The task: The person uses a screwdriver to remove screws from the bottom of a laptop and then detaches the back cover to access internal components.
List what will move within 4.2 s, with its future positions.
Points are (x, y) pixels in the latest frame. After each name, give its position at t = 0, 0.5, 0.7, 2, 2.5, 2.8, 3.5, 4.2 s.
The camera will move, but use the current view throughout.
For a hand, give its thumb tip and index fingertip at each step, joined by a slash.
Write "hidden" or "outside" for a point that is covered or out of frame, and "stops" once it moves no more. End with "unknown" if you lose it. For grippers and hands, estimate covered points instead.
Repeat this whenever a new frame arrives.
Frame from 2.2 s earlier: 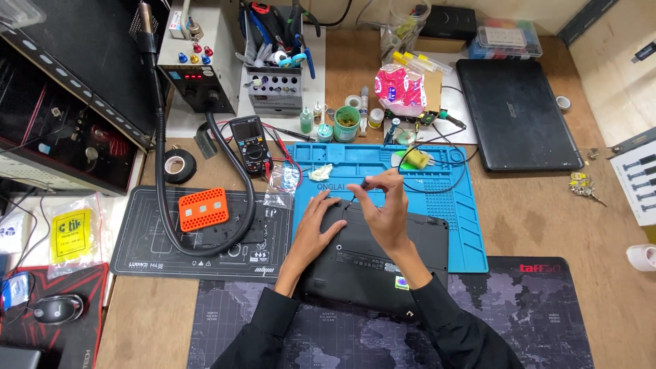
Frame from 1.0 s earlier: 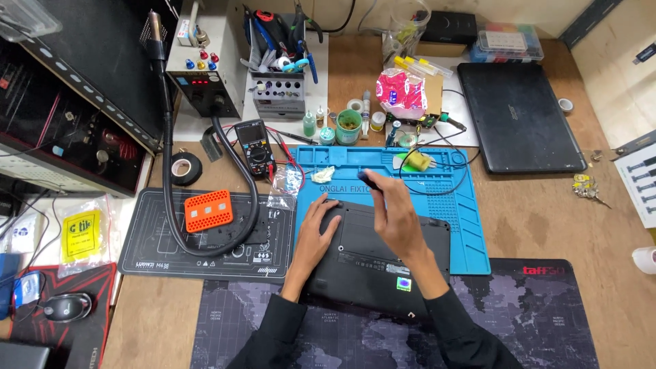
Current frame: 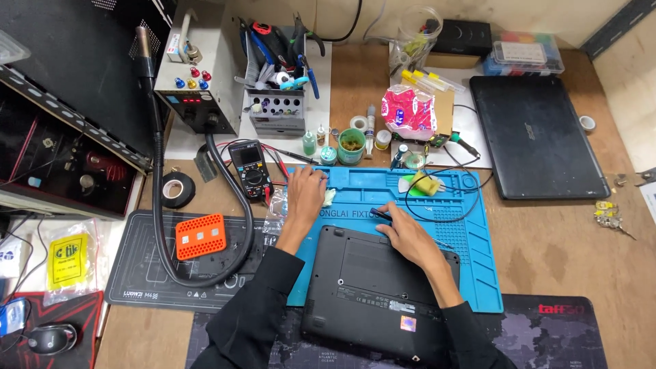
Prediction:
dark blue precision screwdriver: (383, 215) (382, 215) (383, 212) (397, 278) (402, 274) (390, 285) (357, 283) (392, 243)
left hand: (324, 180)/(324, 179) (323, 177)/(323, 178) (321, 188)/(318, 188) (327, 275)/(321, 271) (335, 281)/(328, 274) (333, 276)/(332, 256) (336, 276)/(339, 256) (316, 259)/(322, 245)
right hand: (378, 226)/(379, 212) (379, 227)/(380, 213) (378, 225)/(380, 212) (412, 279)/(418, 270) (417, 274)/(430, 271) (399, 283)/(427, 269) (363, 285)/(368, 274) (388, 244)/(413, 226)

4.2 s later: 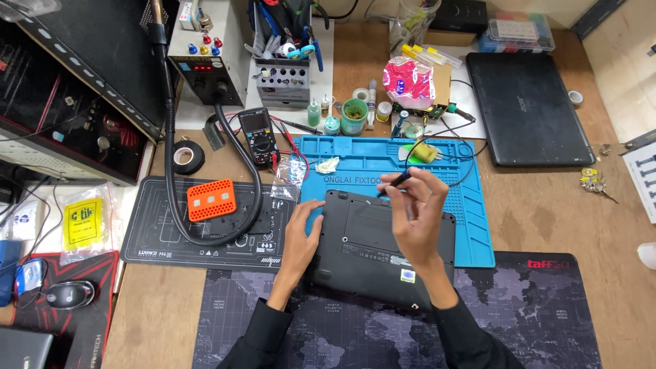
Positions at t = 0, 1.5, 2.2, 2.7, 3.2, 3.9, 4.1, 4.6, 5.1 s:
black laptop with stickers on its underside: (382, 250) (380, 256) (376, 260) (374, 264) (367, 267) (369, 273) stops
dark blue precision screwdriver: (394, 184) (501, 256) (515, 262) (493, 235) (431, 191) (416, 193) (418, 191) (439, 183) (445, 204)
left hand: (320, 216)/(326, 203) (312, 212)/(312, 201) (292, 211)/(293, 203) (298, 231)/(298, 220) (298, 264)/(289, 258) (299, 259)/(284, 269) (297, 255)/(281, 269) (317, 239)/(299, 226) (370, 220)/(373, 211)
right hand: (390, 187)/(413, 166) (465, 249)/(470, 239) (467, 255)/(475, 237) (454, 232)/(455, 225) (408, 198)/(410, 197) (399, 202)/(399, 198) (402, 197)/(401, 200) (437, 181)/(434, 170) (460, 202)/(470, 192)

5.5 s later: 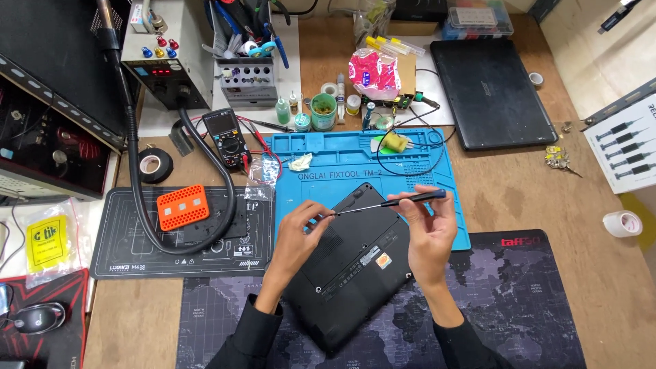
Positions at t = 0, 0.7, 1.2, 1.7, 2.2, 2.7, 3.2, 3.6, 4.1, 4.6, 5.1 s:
dark blue precision screwdriver: (398, 201) (351, 203) (352, 199) (351, 198) (343, 194) (355, 181) (351, 177) (351, 176) (351, 176) (351, 177) (354, 181)
left hand: (333, 217)/(337, 215) (342, 228)/(332, 209) (343, 228)/(333, 209) (342, 228)/(333, 210) (342, 229)/(334, 210) (332, 219)/(329, 206) (294, 159)/(295, 159) (294, 159)/(295, 157) (297, 156)/(295, 155) stops
right hand: (404, 200)/(416, 189) (351, 205)/(365, 192) (348, 199)/(365, 191) (348, 198)/(364, 190) (342, 196)/(348, 178) (349, 184)/(346, 175) stops

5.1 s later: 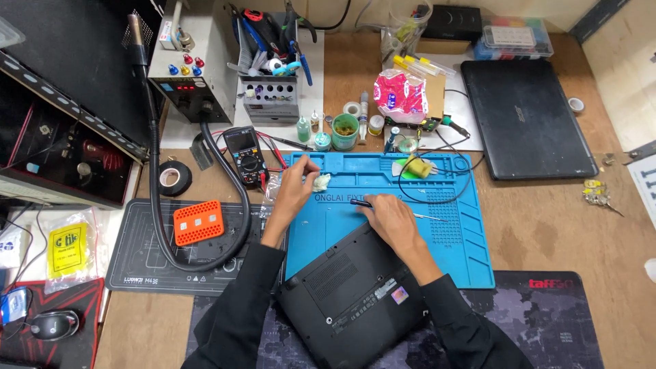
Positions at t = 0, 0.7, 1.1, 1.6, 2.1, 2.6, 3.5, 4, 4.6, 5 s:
dark blue precision screwdriver: (374, 206) (428, 249) (428, 270) (434, 273) (428, 268) (373, 262) (302, 280) (314, 275) (411, 231) (428, 210)
left hand: (319, 172)/(317, 172) (351, 263)/(344, 258) (347, 274)/(340, 270) (353, 270)/(349, 271) (348, 268)/(343, 268) (322, 269)/(318, 253) (286, 249)/(311, 251) (286, 248)/(311, 250) (348, 237)/(357, 229) (389, 233)/(387, 211)
right hand: (364, 210)/(367, 201) (443, 246)/(451, 235) (448, 273)/(454, 264) (449, 274)/(454, 267) (443, 268)/(450, 261) (382, 266)/(411, 245) (306, 284)/(310, 278) (320, 278)/(325, 267) (418, 229)/(444, 220) (435, 209)/(458, 199)

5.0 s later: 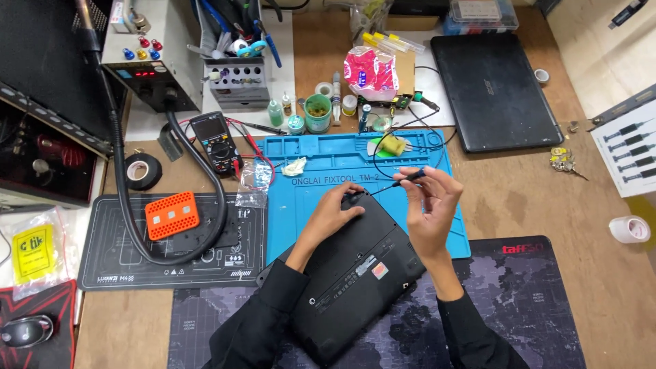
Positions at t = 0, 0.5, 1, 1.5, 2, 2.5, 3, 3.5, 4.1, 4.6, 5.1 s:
dark blue precision screwdriver: (400, 181) (392, 177) (387, 170) (382, 171) (360, 185) (348, 187) (345, 183) (353, 183) (360, 181) (416, 217) (407, 217)
left hand: (367, 211)/(364, 190) (369, 210)/(363, 187) (368, 209)/(363, 188) (368, 208)/(363, 187) (320, 182)/(321, 182) (289, 159)/(293, 156) (297, 156)/(295, 157) (295, 157)/(292, 155) (297, 172)/(295, 177) (250, 291)/(268, 296) (252, 278)/(259, 292)
right hand: (406, 180)/(427, 168) (382, 180)/(403, 169) (379, 167)/(397, 155) (379, 170)/(392, 154) (358, 186)/(359, 175) (345, 190)/(343, 185) (341, 187)/(338, 181) (351, 185)/(348, 179) (361, 179)/(361, 170) (399, 221)/(402, 223) (382, 223)/(400, 233)

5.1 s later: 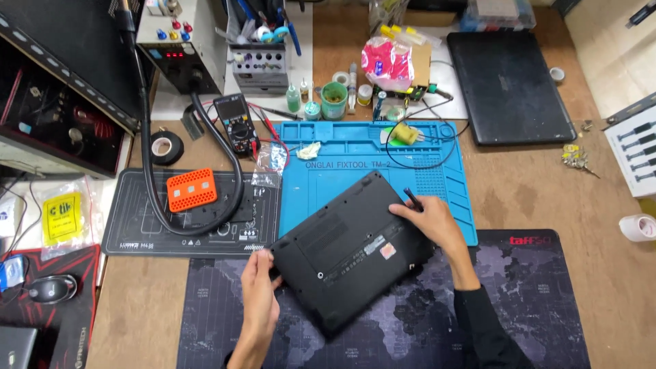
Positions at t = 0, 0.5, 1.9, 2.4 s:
black laptop with stickers on its underside: (351, 252) (334, 237) (332, 234) (326, 240)
dark blue precision screwdriver: (415, 202) (379, 169) (408, 233) (363, 179)
left hand: (263, 252)/(270, 266) (273, 240)/(270, 255) (287, 197)/(290, 213) (277, 256)/(279, 276)
right hand: (391, 207)/(408, 218) (359, 185)/(372, 181) (378, 223)/(382, 223) (341, 191)/(344, 188)

